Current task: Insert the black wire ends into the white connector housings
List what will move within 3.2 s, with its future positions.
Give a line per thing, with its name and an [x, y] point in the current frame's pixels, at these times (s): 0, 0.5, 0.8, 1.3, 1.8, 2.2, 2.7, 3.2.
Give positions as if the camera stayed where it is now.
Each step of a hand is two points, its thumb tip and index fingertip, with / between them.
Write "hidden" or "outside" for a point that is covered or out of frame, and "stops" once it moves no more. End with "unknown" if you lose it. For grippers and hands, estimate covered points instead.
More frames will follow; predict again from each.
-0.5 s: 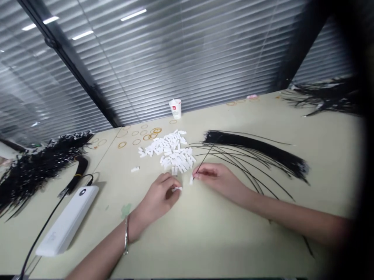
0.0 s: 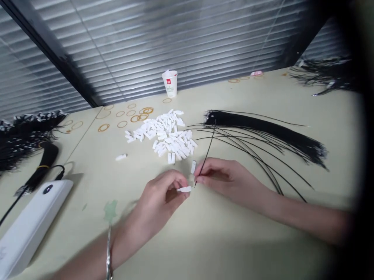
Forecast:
white connector housing: [185, 189] [198, 198] [194, 199] [195, 198] [196, 200] [195, 198] [198, 198] [199, 199]
thin black wire: [210, 146] [217, 150] [216, 148] [206, 146] [216, 151] [223, 150] [216, 141] [232, 151]
left hand: [186, 193]/[186, 190] [189, 200]/[198, 201] [190, 202]/[201, 202] [187, 206]/[203, 205] [190, 206]/[202, 207] [190, 207]/[202, 208] [191, 206]/[204, 205] [192, 208]/[207, 206]
right hand: [199, 179]/[199, 181] [204, 184]/[204, 186] [206, 186]/[206, 186] [205, 188]/[200, 187] [205, 190]/[204, 191] [207, 192]/[205, 193] [208, 198]/[203, 197] [209, 197]/[206, 200]

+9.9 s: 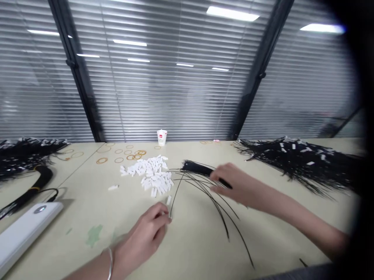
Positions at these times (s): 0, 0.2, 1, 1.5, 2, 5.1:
white connector housing: [170, 219] [170, 217] [171, 222] [171, 222] [171, 226] [173, 224]
thin black wire: [177, 190] [180, 190] [183, 191] [176, 186] [191, 196] [193, 193]
thin black wire: [212, 199] [212, 199] [207, 179] [179, 153] [176, 180] [161, 189]
left hand: [163, 223]/[173, 227] [164, 225]/[175, 226] [164, 225]/[173, 226] [165, 228]/[174, 230] [165, 230]/[172, 234] [165, 230]/[171, 236]
right hand: [217, 189]/[216, 184] [224, 220]/[234, 218] [234, 189]/[237, 193] [182, 166]/[181, 168] [172, 210]/[174, 213] unknown

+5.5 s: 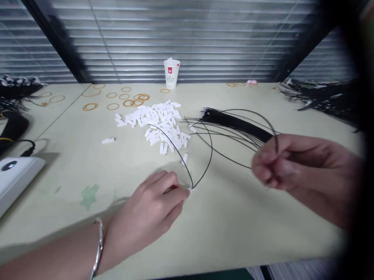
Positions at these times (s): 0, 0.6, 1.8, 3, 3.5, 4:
white connector housing: [191, 190] [190, 190] [190, 191] [188, 189] [203, 180] [205, 228]
thin black wire: [212, 149] [210, 152] [217, 149] [215, 147] [231, 136] [128, 231]
thin black wire: [176, 149] [190, 140] [191, 141] [194, 140] [209, 129] [121, 204]
thin black wire: [254, 112] [203, 143] [168, 152] [170, 150] [165, 144] [137, 195]
left hand: [180, 196]/[189, 201] [180, 197]/[186, 203] [180, 197]/[186, 202] [181, 197]/[189, 199] [193, 199]/[201, 187] [194, 221]/[202, 215]
right hand: [248, 167]/[246, 172] [194, 180]/[195, 183] [197, 185]/[197, 190] [231, 167]/[230, 180] [208, 172]/[198, 179] [196, 209]/[197, 234]

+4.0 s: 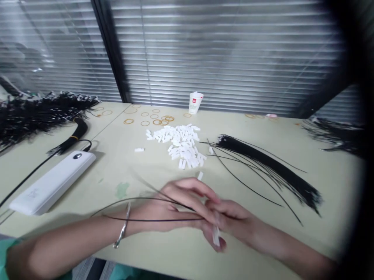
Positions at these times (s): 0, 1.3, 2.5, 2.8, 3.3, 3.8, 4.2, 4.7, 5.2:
white connector housing: [216, 234] [203, 188] [199, 198] [200, 199] [206, 214] [206, 214] [206, 213] [210, 212] [210, 211]
thin black wire: [155, 220] [231, 238] [206, 240] [202, 239] [238, 252] [246, 250] [243, 245] [236, 245] [240, 244]
thin black wire: [152, 198] [213, 238] [186, 235] [182, 237] [215, 252] [226, 253] [225, 248] [216, 244] [223, 245]
thin black wire: [164, 194] [200, 235] [176, 232] [173, 233] [208, 251] [218, 252] [218, 247] [203, 242] [218, 244]
thin black wire: [240, 180] [240, 180] [230, 176] [215, 166] [219, 170] [244, 184] [240, 181] [237, 167] [267, 170]
left hand: [208, 226]/[214, 223] [186, 187]/[194, 196] [192, 198]/[197, 200] [194, 198]/[199, 199] [203, 214]/[198, 216] [204, 213]/[199, 217] [204, 211]/[199, 218] [203, 213]/[205, 215] [204, 211]/[209, 212]
right hand: [210, 216]/[209, 239] [211, 191]/[212, 198] [286, 201]/[289, 206] [247, 187]/[245, 188] [205, 205]/[206, 205] [207, 208]/[208, 207] [209, 207]/[206, 207] [213, 212]/[208, 207] [218, 215]/[219, 205]

